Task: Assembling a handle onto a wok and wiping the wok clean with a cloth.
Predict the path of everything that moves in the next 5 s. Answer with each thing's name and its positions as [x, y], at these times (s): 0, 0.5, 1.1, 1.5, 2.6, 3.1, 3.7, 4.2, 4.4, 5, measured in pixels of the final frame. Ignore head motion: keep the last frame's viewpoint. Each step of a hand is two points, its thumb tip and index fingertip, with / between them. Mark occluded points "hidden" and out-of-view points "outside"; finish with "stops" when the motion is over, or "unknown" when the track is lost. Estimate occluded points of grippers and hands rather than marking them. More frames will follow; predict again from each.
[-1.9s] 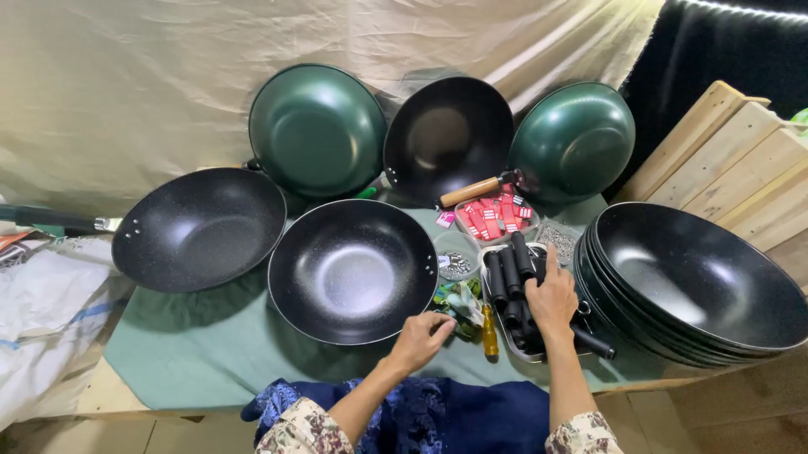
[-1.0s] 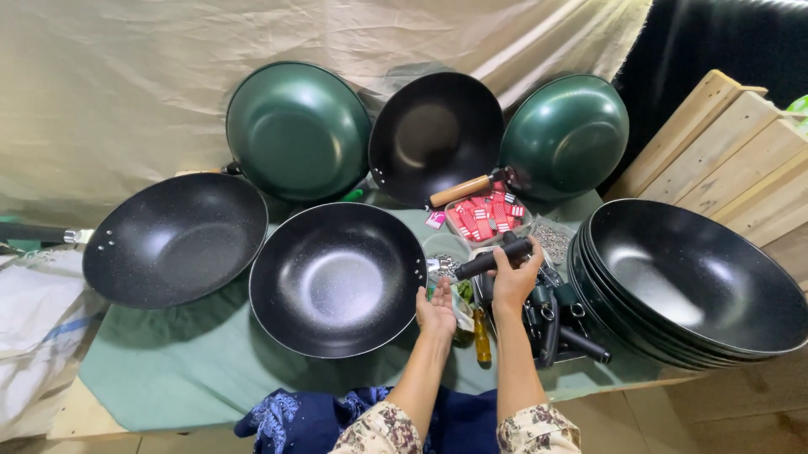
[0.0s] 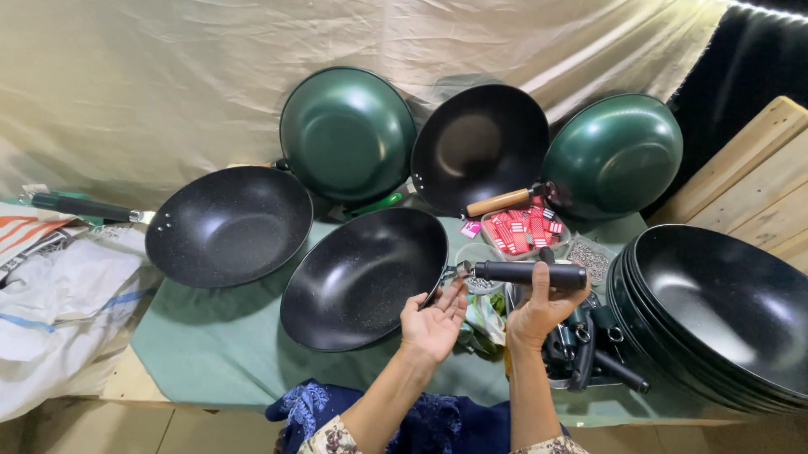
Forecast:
black speckled wok: [365, 279] [366, 277] [366, 279] [373, 274] [380, 268] [377, 267] stops
black tubular wok handle: [530, 274] [530, 271] [535, 272] [536, 274] [538, 271] [530, 263] [512, 265] [523, 264] [523, 266] [510, 261]
right hand: [541, 260]/[581, 263] [541, 268]/[576, 262] [551, 265]/[572, 258] [571, 260]/[570, 262] [547, 263]/[586, 262] [518, 260]/[557, 249] [528, 261]/[516, 267] [531, 257]/[534, 264] [514, 260]/[540, 261] [488, 260]/[506, 257]

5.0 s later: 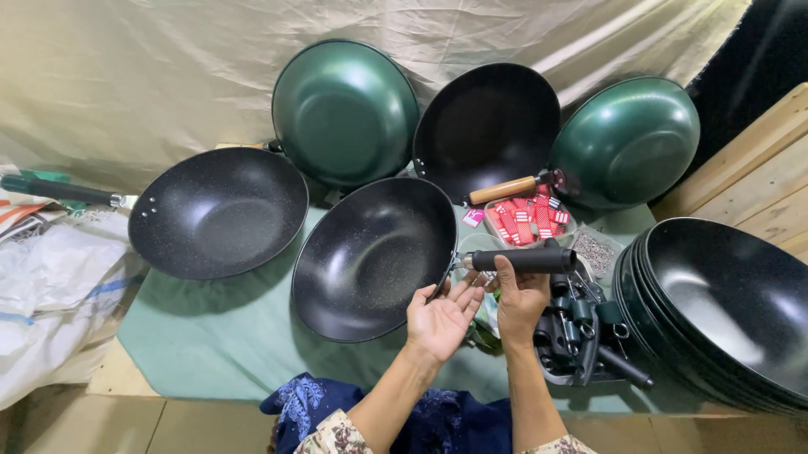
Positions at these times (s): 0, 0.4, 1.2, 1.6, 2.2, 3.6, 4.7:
green end cap with ring bolt: hidden hidden hidden hidden [613, 319] [649, 277] [578, 257]
right hand: [499, 259]/[518, 255] [484, 260]/[494, 251] [572, 312]/[585, 303] [579, 317]/[589, 304] [607, 326]/[607, 315] [695, 285]/[672, 263] [479, 267]/[519, 229]

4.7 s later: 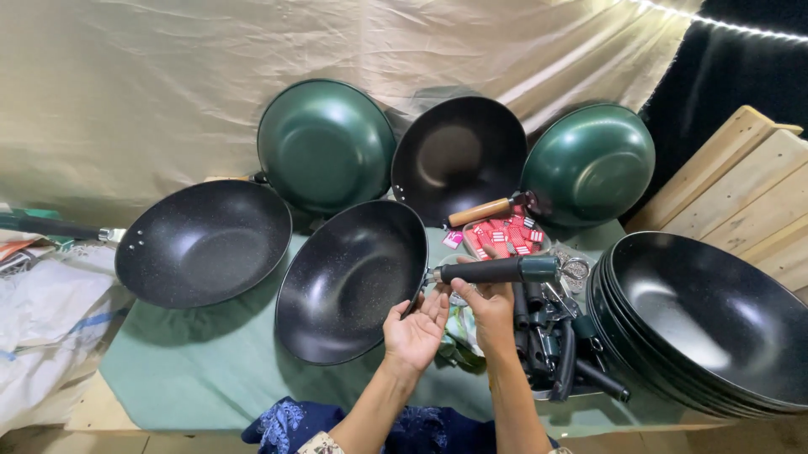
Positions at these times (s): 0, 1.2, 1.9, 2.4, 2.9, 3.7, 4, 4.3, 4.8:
black speckled wok: [351, 281] [346, 275] [345, 268] [342, 264] stops
black tubular wok handle: [481, 271] [476, 268] [471, 260] [463, 257] [466, 257] [465, 257] [465, 256] [465, 257] [459, 256]
green end cap with ring bolt: [540, 269] [530, 265] [526, 252] [519, 256] [521, 252] [516, 250] [517, 253] [519, 250] [509, 248]
left hand: [405, 300]/[416, 297] [431, 298]/[432, 254] [425, 273]/[449, 245] [438, 271]/[445, 245] [439, 272]/[442, 246] stops
right hand: [450, 282]/[487, 245] [438, 282]/[464, 260] [438, 275]/[459, 255] [439, 275]/[452, 256] [529, 277]/[560, 230] [551, 268]/[554, 233] [553, 272]/[543, 246] [549, 246]/[540, 227] [539, 262]/[533, 224]

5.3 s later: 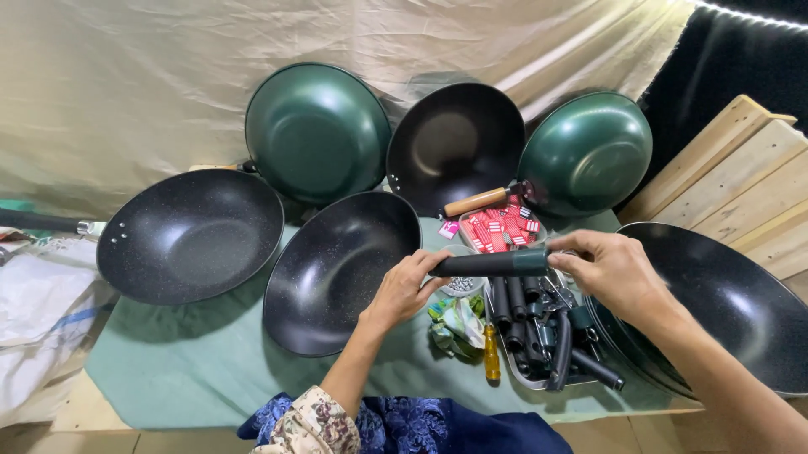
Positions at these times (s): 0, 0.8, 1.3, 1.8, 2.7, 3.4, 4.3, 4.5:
right hand: [558, 262]/[550, 249] [558, 271]/[559, 260] [557, 272]/[560, 245] [563, 277]/[559, 251] [560, 272]/[567, 233] [555, 250]/[568, 268] [568, 265]/[547, 234] [560, 267]/[570, 260]

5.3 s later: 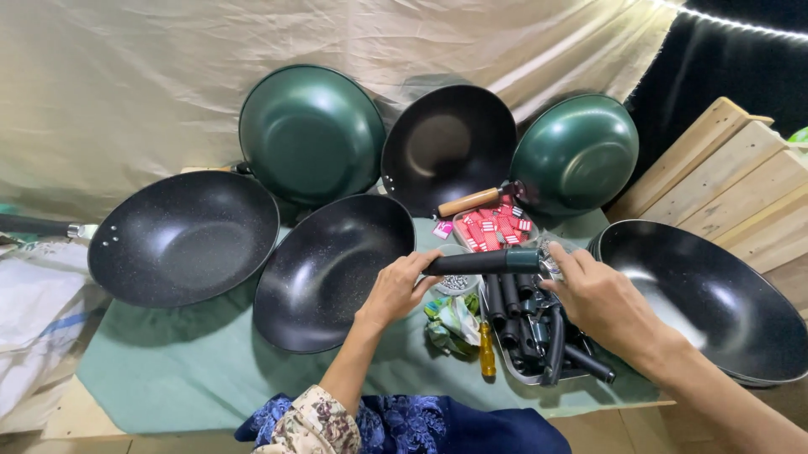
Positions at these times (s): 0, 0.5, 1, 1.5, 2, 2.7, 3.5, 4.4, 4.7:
black tubular wok handle: [466, 264] [468, 267] [464, 264] [468, 270] [467, 268] [467, 273] [467, 270] [471, 278] [472, 284]
green end cap with ring bolt: [524, 260] [526, 266] [521, 261] [525, 268] [526, 266] [526, 273] [524, 268] [527, 279] [526, 285]
left hand: [440, 278]/[441, 251] [437, 281]/[440, 255] [434, 280]/[436, 255] [434, 284]/[439, 260] [440, 282]/[441, 256] [440, 284]/[442, 258] [440, 282]/[440, 256] [438, 290]/[442, 266] [443, 294]/[443, 271]
right hand: [548, 276]/[550, 247] [547, 252]/[561, 282] [545, 263]/[547, 249] [551, 279]/[566, 279] [549, 265]/[554, 266] [552, 276]/[555, 271] [544, 262]/[543, 257] [552, 283]/[562, 286] [550, 289]/[558, 292]

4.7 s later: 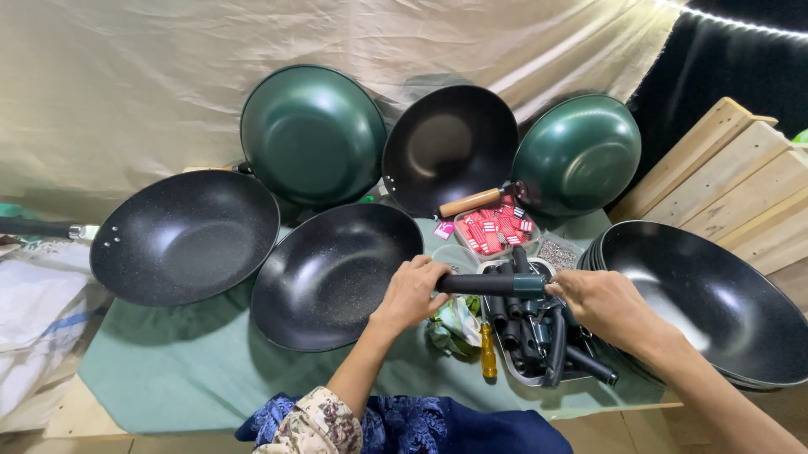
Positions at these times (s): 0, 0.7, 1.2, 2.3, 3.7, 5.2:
left hand: [447, 295]/[446, 273] [474, 298]/[477, 273] [469, 294]/[471, 266] [472, 296]/[473, 272] [470, 296]/[469, 270] [479, 293]/[475, 269]
right hand: [554, 291]/[563, 294] [554, 281]/[553, 289] [542, 293]/[538, 258] [540, 271]/[560, 295] [565, 290]/[549, 263] [552, 281]/[548, 280]

